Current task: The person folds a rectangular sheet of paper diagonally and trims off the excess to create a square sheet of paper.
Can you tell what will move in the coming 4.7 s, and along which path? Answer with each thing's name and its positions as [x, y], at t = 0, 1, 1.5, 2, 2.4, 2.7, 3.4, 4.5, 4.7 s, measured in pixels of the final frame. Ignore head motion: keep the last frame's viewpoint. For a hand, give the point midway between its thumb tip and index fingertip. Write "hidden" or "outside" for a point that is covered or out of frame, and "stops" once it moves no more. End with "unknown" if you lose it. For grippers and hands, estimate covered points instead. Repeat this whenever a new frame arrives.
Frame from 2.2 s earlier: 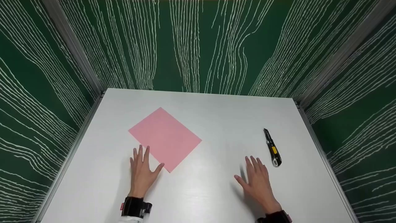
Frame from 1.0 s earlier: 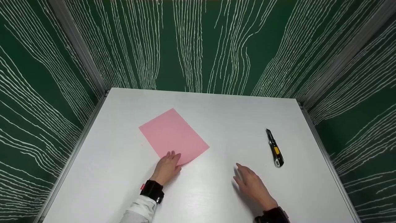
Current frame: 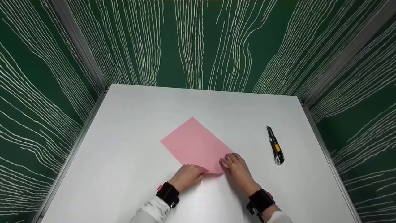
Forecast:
left hand: [213, 172] [210, 162] [204, 161] [202, 154] [205, 150] [209, 156] stops
right hand: [231, 162] [241, 168] [242, 160] [230, 167] [223, 167] [222, 168] [221, 168] [220, 170] [218, 171]

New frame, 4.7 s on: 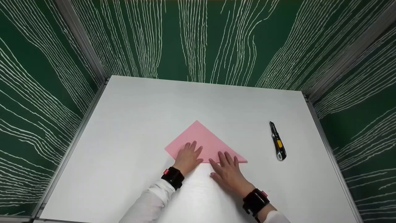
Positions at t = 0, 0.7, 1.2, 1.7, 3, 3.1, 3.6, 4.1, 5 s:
left hand: [210, 151] [209, 152] [209, 152] [209, 152] [203, 153] [203, 153] [203, 153] [204, 153] [207, 165]
right hand: [219, 166] [227, 164] [241, 165] [246, 166] [246, 165] [241, 165] [219, 168] [211, 169] [220, 166]

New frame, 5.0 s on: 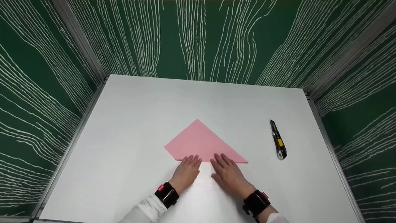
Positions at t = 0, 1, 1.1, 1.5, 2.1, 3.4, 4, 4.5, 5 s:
pink sheet of paper: [202, 146] [203, 146] [203, 146] [202, 146] [203, 146] [218, 146] [219, 138] [219, 140] [223, 149]
left hand: [207, 164] [207, 166] [207, 166] [204, 163] [189, 149] [198, 136] [200, 133] [204, 139] [203, 136]
right hand: [220, 166] [245, 167] [247, 167] [254, 168] [254, 168] [244, 139] [244, 132] stops

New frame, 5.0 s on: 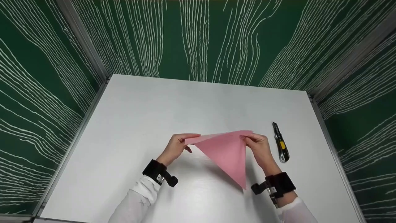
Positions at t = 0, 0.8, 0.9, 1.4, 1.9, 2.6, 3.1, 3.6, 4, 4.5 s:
pink sheet of paper: [225, 151] [224, 152] [223, 153] [218, 149] [222, 147] [218, 153] stops
left hand: [205, 137] [200, 140] [203, 140] [206, 137] [210, 144] [222, 152] [218, 145] stops

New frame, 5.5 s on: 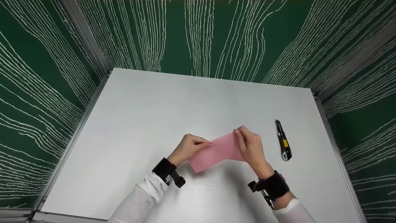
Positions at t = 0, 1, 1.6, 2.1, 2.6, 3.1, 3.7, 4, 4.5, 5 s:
pink sheet of paper: [221, 150] [228, 147] [222, 151] [220, 153] [219, 151] [224, 149] [224, 146] [224, 142] [219, 148] [217, 152]
left hand: [220, 144] [206, 137] [222, 141] [228, 143] [228, 144] [214, 146] [201, 136] [200, 133] [221, 144] [220, 142]
right hand: [243, 132] [259, 131] [244, 136] [233, 141] [233, 141] [248, 134] [251, 130] [249, 130] [236, 139] [237, 141]

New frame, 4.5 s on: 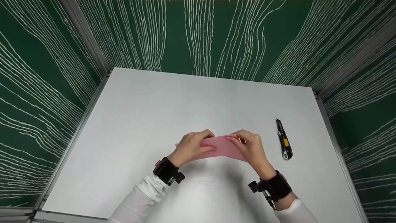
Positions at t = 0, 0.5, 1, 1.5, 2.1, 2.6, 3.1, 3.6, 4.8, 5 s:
pink sheet of paper: [218, 147] [217, 151] [216, 150] [218, 148] [219, 149] [219, 146] [223, 139] [221, 139] [223, 134] [222, 136]
left hand: [221, 144] [220, 141] [216, 139] [217, 136] [203, 141] [202, 138] [202, 127] [202, 127] [213, 133] [225, 146]
right hand: [235, 138] [237, 140] [238, 141] [244, 138] [246, 140] [244, 135] [249, 132] [248, 134] [246, 136] [245, 139]

